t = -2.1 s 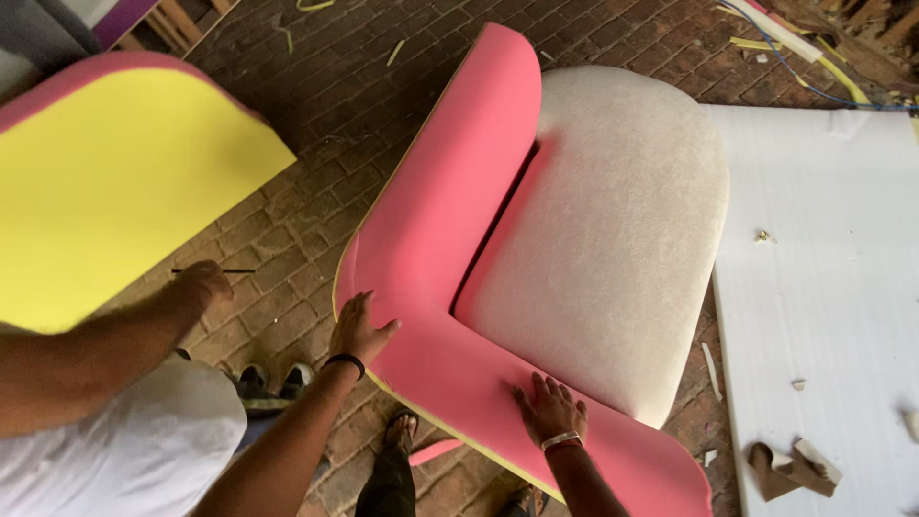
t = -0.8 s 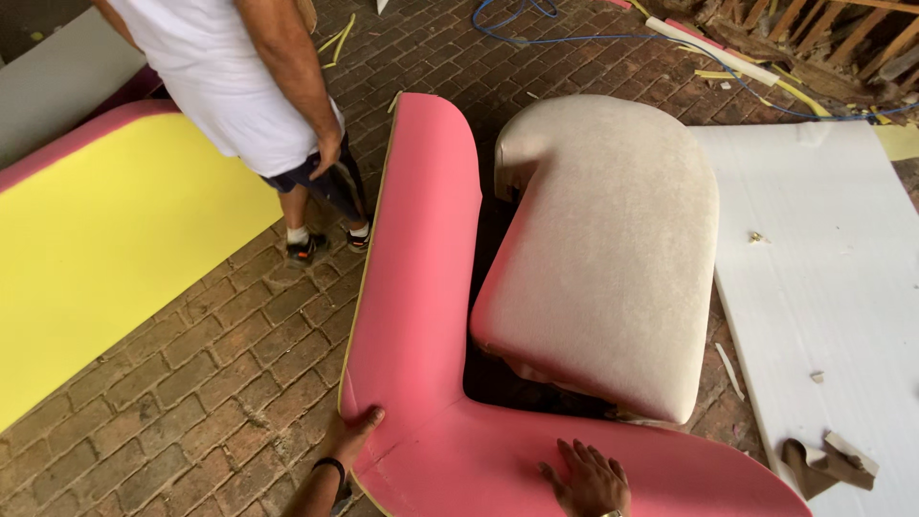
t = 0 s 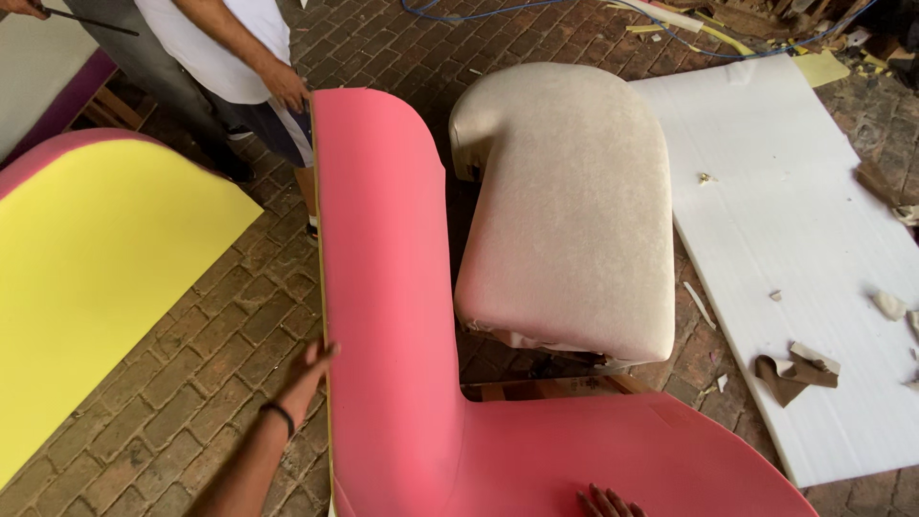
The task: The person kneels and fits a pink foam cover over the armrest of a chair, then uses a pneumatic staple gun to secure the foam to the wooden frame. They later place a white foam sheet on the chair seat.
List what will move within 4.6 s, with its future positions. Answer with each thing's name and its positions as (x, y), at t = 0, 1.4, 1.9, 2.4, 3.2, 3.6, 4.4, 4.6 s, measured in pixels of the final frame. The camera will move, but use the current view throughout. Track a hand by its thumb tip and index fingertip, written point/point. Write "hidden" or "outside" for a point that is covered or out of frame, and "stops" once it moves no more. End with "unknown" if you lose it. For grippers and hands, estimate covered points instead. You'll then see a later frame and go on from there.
pink and yellow foam-covered wooden chair back frame: (409, 395) (669, 374) (711, 415) (844, 432) outside outside outside outside
left hand: (340, 340)/(329, 331) outside outside outside outside outside outside outside
right hand: (560, 485)/(561, 455) outside outside outside outside outside outside outside

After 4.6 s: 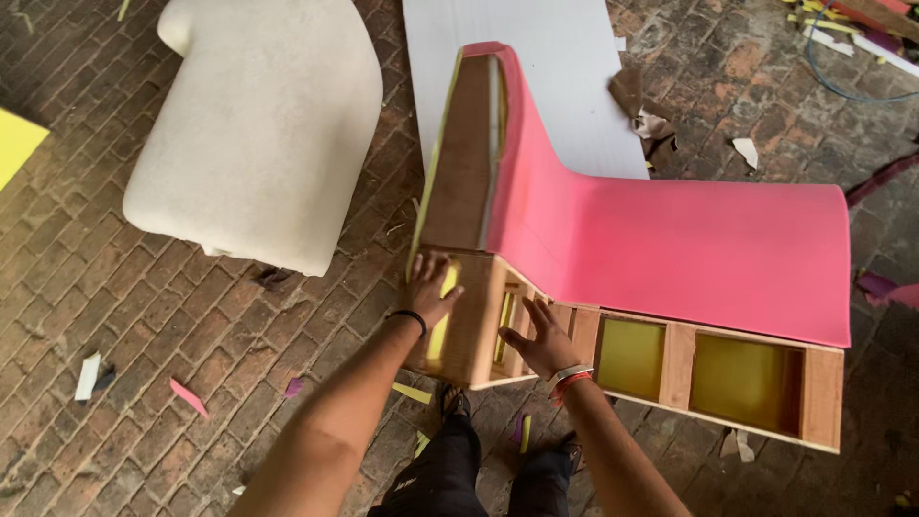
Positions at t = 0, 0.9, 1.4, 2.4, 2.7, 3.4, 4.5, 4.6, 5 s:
pink and yellow foam-covered wooden chair back frame: (574, 266) (642, 260) (652, 279) (597, 296) stops
left hand: (465, 289)/(454, 249) (546, 297)/(561, 267) (497, 190)/(508, 176) (642, 38)/(655, 36) outside outside outside outside outside
right hand: (493, 329)/(521, 290) (571, 317)/(613, 294) (576, 238)/(610, 238) (678, 77)/(701, 95) outside/(755, 5) outside outside outside outside

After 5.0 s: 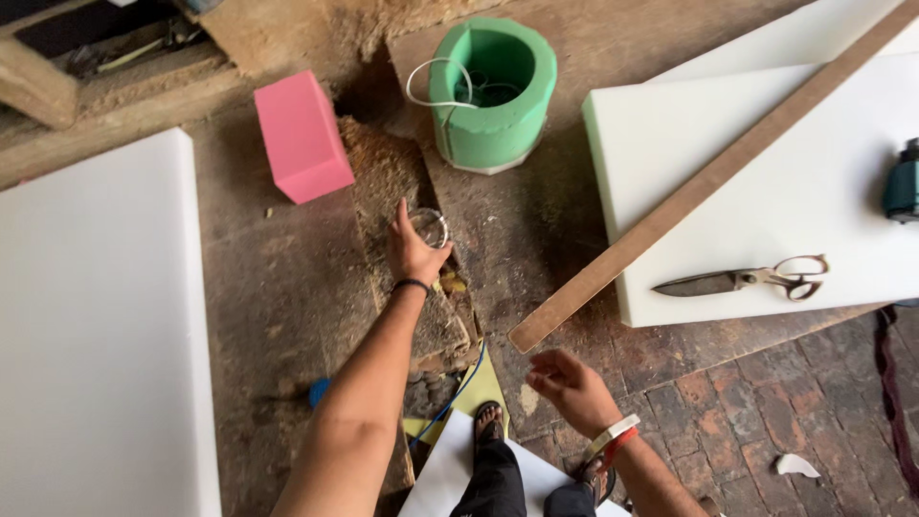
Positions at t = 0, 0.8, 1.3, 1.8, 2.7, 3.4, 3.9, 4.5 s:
glue-crusted metal spray gun: (428, 237) (444, 245) outside hidden hidden hidden hidden hidden
blue spray gun air hose: (462, 385) (478, 425) outside outside outside outside outside outside
left hand: (449, 244)/(399, 198) (450, 258)/(389, 138) outside/(912, 424) outside outside outside outside outside
right hand: (531, 380)/(531, 366) (485, 406)/(516, 354) (643, 502)/(688, 481) outside outside outside outside unknown

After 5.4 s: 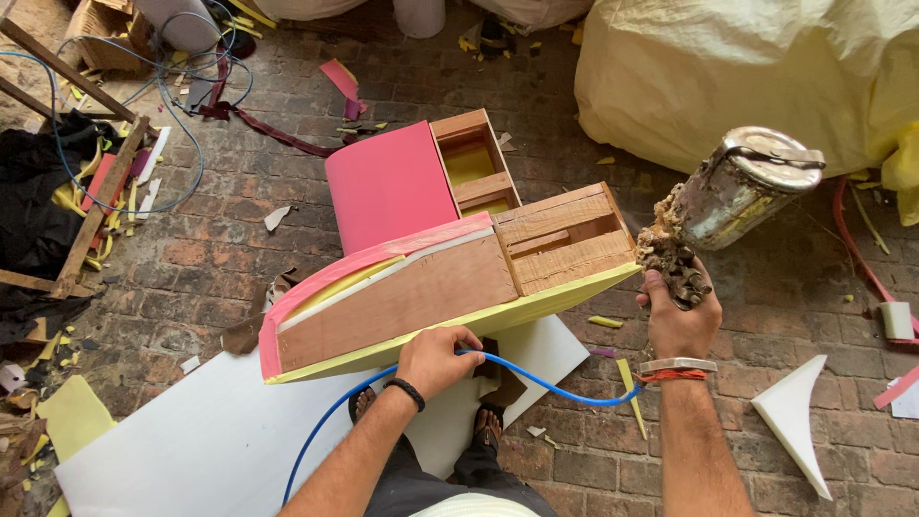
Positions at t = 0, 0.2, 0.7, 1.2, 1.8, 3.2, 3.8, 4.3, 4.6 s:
glue-crusted metal spray gun: (718, 208) (718, 212) (585, 207) (478, 187) (396, 193) (269, 266) (281, 307) (326, 270) (374, 251)
blue spray gun air hose: (510, 366) (513, 369) (465, 388) (378, 391) (308, 399) (254, 441) (264, 473) (259, 454) (284, 438)
left hand: (482, 360)/(474, 351) (485, 361)/(478, 350) (441, 379)/(432, 357) (352, 391)/(345, 369) (287, 398)/(287, 376) (245, 440)/(253, 403) (251, 466)/(265, 425) (251, 448)/(261, 412) (271, 433)/(277, 399)
right hand: (651, 270)/(671, 250) (651, 275)/(670, 257) (556, 282)/(557, 270) (463, 260)/(466, 258) (386, 269)/(391, 265) (281, 345)/(286, 334) (289, 385)/(295, 361) (312, 357)/(324, 325) (354, 339)/(368, 308)

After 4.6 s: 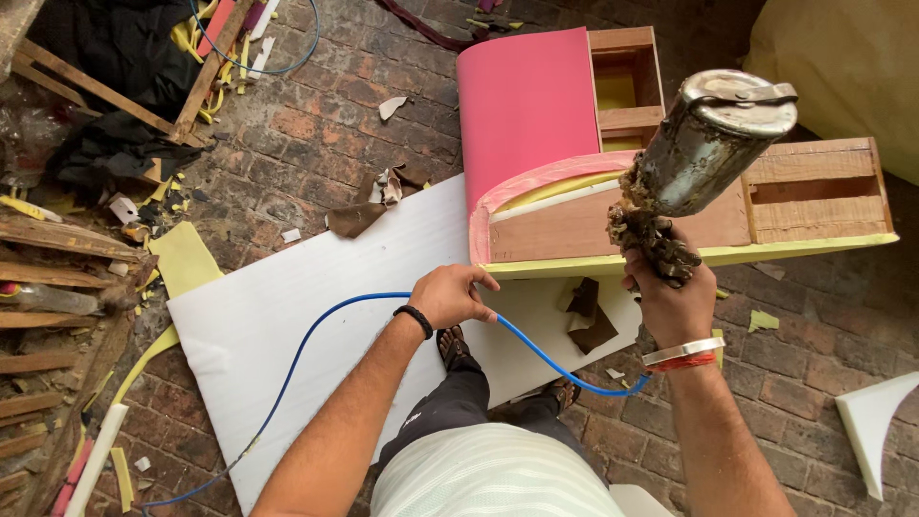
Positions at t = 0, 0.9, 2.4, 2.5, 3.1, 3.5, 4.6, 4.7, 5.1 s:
glue-crusted metal spray gun: (689, 165) (635, 186) (736, 267) (753, 270) (844, 291) outside outside outside outside
blue spray gun air hose: (517, 333) (533, 351) (585, 390) (591, 390) (635, 406) (665, 406) (700, 390) (698, 376) (719, 351)
left hand: (493, 325)/(492, 294) (510, 342)/(508, 308) (564, 378)/(562, 343) (569, 377)/(567, 343) (609, 387)/(606, 353) (634, 389)/(630, 357) (634, 369)/(599, 377) (630, 357)/(600, 359) (659, 336)/(635, 333)
right hand: (631, 255)/(644, 226) (605, 281)/(605, 250) (682, 348)/(687, 319) (694, 350)/(703, 321) (766, 364)/(778, 335) (831, 371)/(848, 347) outside outside outside

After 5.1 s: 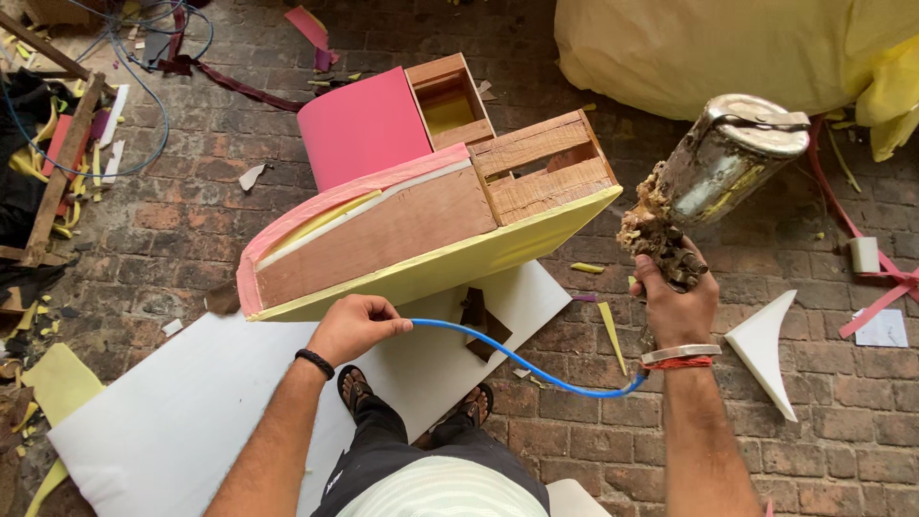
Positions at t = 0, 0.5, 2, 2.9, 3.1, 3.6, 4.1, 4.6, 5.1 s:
glue-crusted metal spray gun: (707, 180) (643, 168) (744, 161) (622, 175) (587, 167) (476, 167) (342, 214) (401, 214) (554, 197)
blue spray gun air hose: (452, 326) (435, 315) (478, 315) (428, 332) (404, 333) (344, 332) (289, 356) (314, 349) (371, 340)
left hand: (408, 328)/(394, 331) (396, 317)/(385, 314) (439, 315)/(427, 308) (395, 335)/(383, 323) (371, 335)/(359, 324) (315, 336)/(302, 326) (263, 358)/(248, 347) (292, 352)/(280, 336) (341, 343)/(332, 329)
right hand: (640, 257)/(647, 246) (591, 248)/(600, 228) (677, 237)/(694, 219) (576, 266)/(592, 238) (546, 261)/(554, 232) (456, 262)/(462, 237) (355, 299)/(358, 267) (396, 298)/(408, 268) (511, 279)/(526, 256)

